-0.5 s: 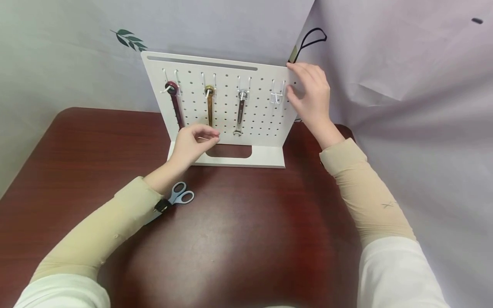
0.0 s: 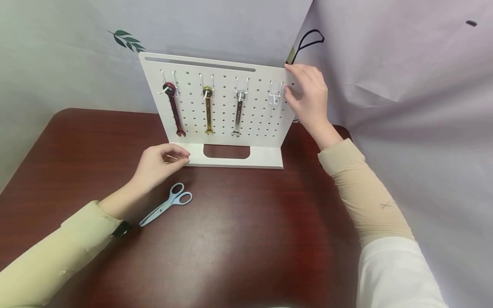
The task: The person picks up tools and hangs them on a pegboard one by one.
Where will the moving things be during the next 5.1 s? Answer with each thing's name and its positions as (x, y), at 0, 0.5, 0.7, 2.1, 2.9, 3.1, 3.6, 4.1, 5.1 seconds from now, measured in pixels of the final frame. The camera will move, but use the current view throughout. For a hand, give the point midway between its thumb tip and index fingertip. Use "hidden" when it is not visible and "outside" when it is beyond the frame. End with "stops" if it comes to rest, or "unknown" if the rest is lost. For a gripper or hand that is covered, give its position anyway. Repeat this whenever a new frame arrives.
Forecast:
light blue scissors: (169, 203) (169, 203) (169, 203) (171, 200) (172, 199) (174, 198) (181, 192) (194, 183) (223, 164)
left hand: (182, 158) (163, 182) (163, 190) (160, 206) (163, 207) (165, 206) (172, 197) (186, 188) (215, 167)

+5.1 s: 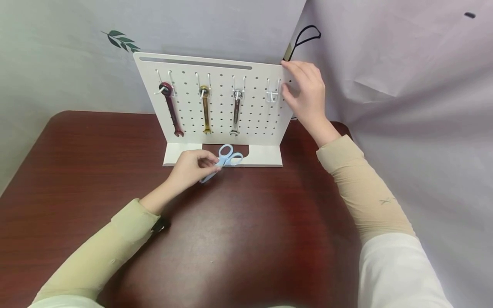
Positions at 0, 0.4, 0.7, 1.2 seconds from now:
light blue scissors: (221, 163) (233, 147) (243, 134) (254, 116)
left hand: (214, 166) (228, 149) (238, 135) (250, 119)

